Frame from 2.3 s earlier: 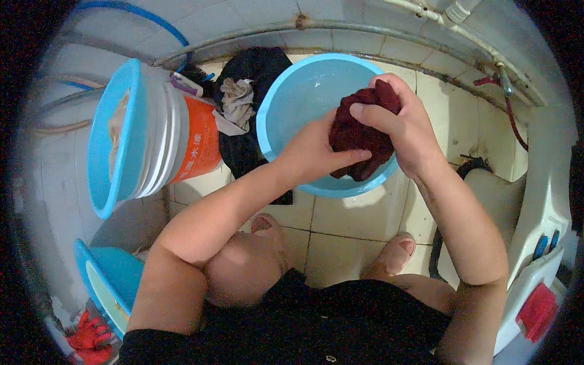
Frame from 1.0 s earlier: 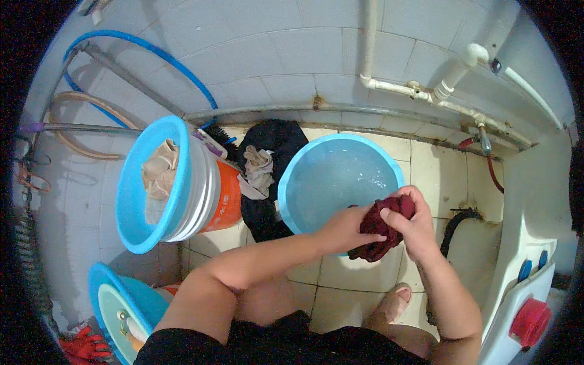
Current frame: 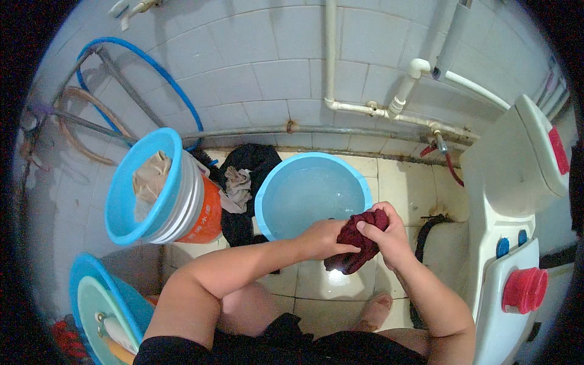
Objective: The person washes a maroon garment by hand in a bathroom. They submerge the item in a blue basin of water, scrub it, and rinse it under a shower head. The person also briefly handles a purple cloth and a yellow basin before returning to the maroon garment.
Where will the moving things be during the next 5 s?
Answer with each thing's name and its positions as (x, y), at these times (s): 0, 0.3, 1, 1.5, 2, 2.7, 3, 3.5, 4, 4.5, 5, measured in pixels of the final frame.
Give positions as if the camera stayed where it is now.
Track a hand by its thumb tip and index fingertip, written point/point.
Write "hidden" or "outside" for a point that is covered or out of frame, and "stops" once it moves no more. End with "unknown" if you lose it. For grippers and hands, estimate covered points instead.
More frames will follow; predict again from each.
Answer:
maroon garment: (357, 241) (364, 235) (350, 222) (266, 193) (267, 192) (294, 217) (308, 214) (320, 230) (309, 218) (289, 245) (323, 241)
light blue wash basin: (312, 203) (312, 203) (312, 203) (312, 203) (325, 213) (320, 249) (318, 255) stops
left hand: (357, 251)/(358, 228) (363, 244)/(365, 216) (345, 242)/(338, 189) (271, 190)/(254, 170) (271, 184)/(258, 169) (297, 207)/(288, 188) (274, 195)/(310, 191) (282, 205)/(311, 206) (262, 192)/(295, 182) (260, 191)/(295, 197) (299, 210)/(327, 207)
right hand: (360, 225)/(369, 214) (369, 217)/(380, 205) (380, 190)/(374, 183) (320, 211)/(326, 206) (307, 254)/(322, 254) (336, 262)/(339, 257) (363, 220)/(332, 213) (294, 251)/(300, 249) (374, 203)/(352, 193) (299, 262)/(317, 216) (343, 201)/(330, 208)

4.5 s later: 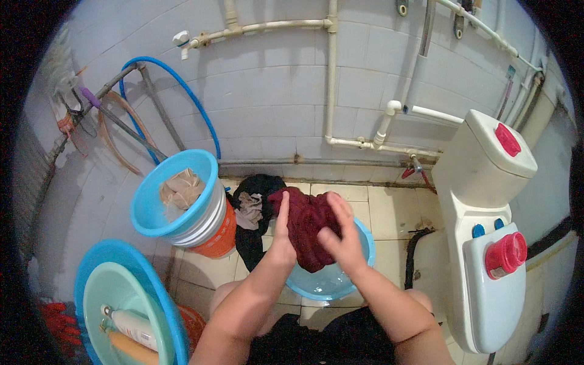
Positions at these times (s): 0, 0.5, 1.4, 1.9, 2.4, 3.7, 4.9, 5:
maroon garment: (308, 226) (330, 233) (331, 228) (347, 215) (311, 208) (319, 244) (334, 260) (332, 261)
left hand: (286, 193)/(311, 196) (311, 210)/(331, 209) (315, 205)/(332, 213) (335, 222)/(334, 201) (265, 181)/(280, 176) (302, 211)/(304, 205) (303, 247)/(303, 235) (303, 250)/(301, 238)
right hand: (318, 233)/(329, 200) (343, 200)/(334, 208) (356, 197)/(333, 203) (376, 188)/(347, 191) (357, 230)/(357, 214) (339, 238)/(338, 222) (353, 237)/(357, 230) (353, 238)/(356, 232)

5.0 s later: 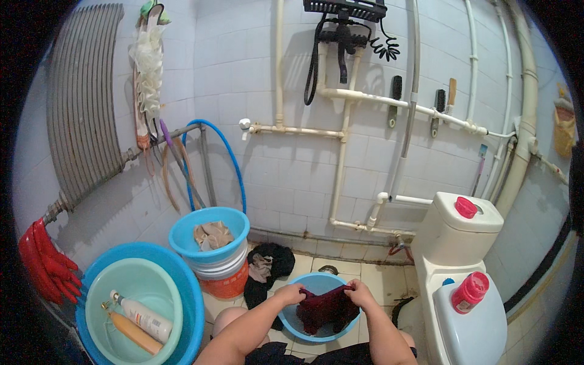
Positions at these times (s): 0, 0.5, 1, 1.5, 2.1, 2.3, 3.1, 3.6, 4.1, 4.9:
maroon garment: (326, 308) (327, 310) (328, 284) (329, 272) (356, 139) (356, 95) (352, 47) (368, 69) (391, 89) (386, 80)
black shower shelf tray: (345, 7) (345, 7) (345, 7) (345, 7) (345, 7) (345, 7) (345, 7) (345, 7) (347, 23) (347, 6)
left hand: (304, 296)/(303, 288) (306, 295)/(303, 290) (299, 254)/(302, 253) (322, 264)/(323, 262) (323, 123)/(331, 127) (336, 79)/(345, 86) (346, 26)/(352, 32) (343, 7)/(342, 1) (331, 17)/(325, 22) (333, 9)/(332, 3)
right hand: (344, 292)/(347, 288) (346, 294)/(349, 289) (360, 276)/(358, 270) (337, 277)/(338, 271) (379, 136)/(379, 135) (359, 83)/(359, 84) (345, 23)/(353, 26) (362, 46)/(364, 44) (381, 66)/(382, 61) (380, 55)/(382, 56)

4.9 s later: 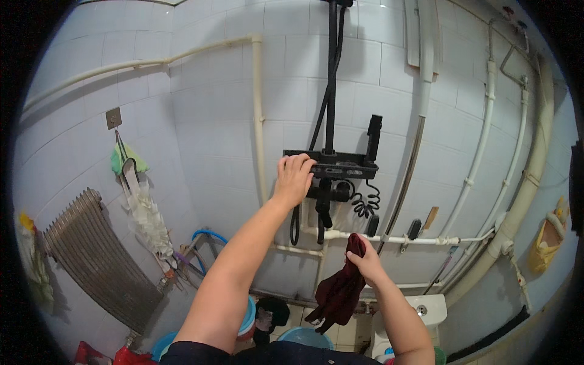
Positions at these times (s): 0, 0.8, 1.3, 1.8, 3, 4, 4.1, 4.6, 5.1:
maroon garment: (341, 287) (345, 290) (344, 290) (343, 291) (343, 295) (343, 300) stops
left hand: (312, 175)/(312, 166) (332, 187)/(317, 192) (331, 186)/(318, 193) (331, 187)/(318, 193) (331, 187)/(318, 192) (331, 190)/(315, 191) (329, 192)/(315, 190) (314, 175)/(315, 157) (308, 167)/(301, 165)
right hand: (347, 253)/(353, 235) (352, 260)/(357, 242) (349, 262)/(354, 246) (348, 262)/(353, 247) (345, 267)/(352, 253) (347, 272)/(352, 257) (348, 273)/(354, 257) stops

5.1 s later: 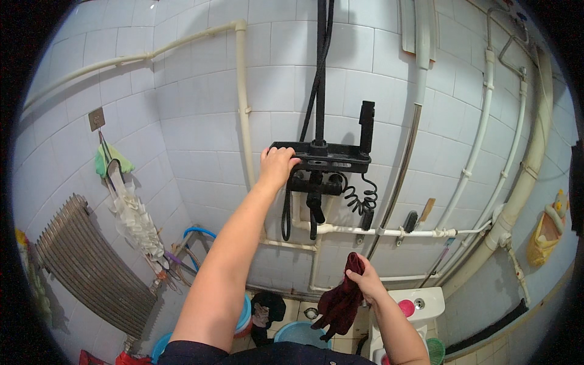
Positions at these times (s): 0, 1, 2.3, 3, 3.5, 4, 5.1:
left hand: (299, 159)/(291, 157) (293, 172)/(319, 159) (296, 209)/(312, 191) (320, 183)/(308, 174) (321, 179)/(319, 176) (318, 176)/(318, 173) (316, 188)/(306, 169)
right hand: (347, 271)/(352, 255) (345, 273)/(349, 258) (341, 282)/(346, 266) (347, 283)/(352, 267) stops

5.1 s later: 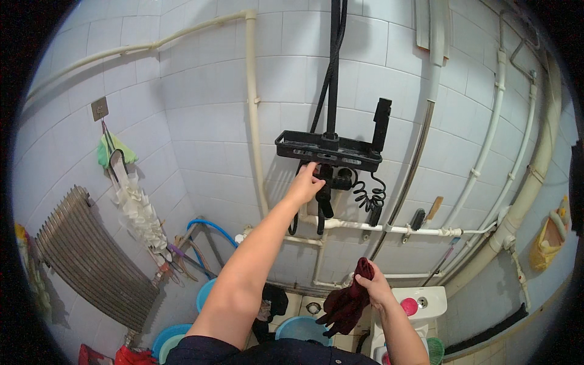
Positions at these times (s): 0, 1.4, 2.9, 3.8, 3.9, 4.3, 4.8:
maroon garment: (348, 300) (336, 257) (278, 267) (294, 247) (291, 246) (278, 261) (278, 264)
left hand: (325, 182)/(316, 163) (322, 225)/(325, 225) (281, 248)/(283, 243) (289, 222)/(291, 216) (283, 220)/(286, 215) (276, 229)/(280, 224) (272, 236)/(276, 230)
right hand: (356, 276)/(361, 261) (358, 220)/(365, 217) (361, 168)/(340, 145) (335, 161)/(339, 140) (338, 167)/(338, 140) (347, 166)/(341, 141) (343, 165)/(323, 143)

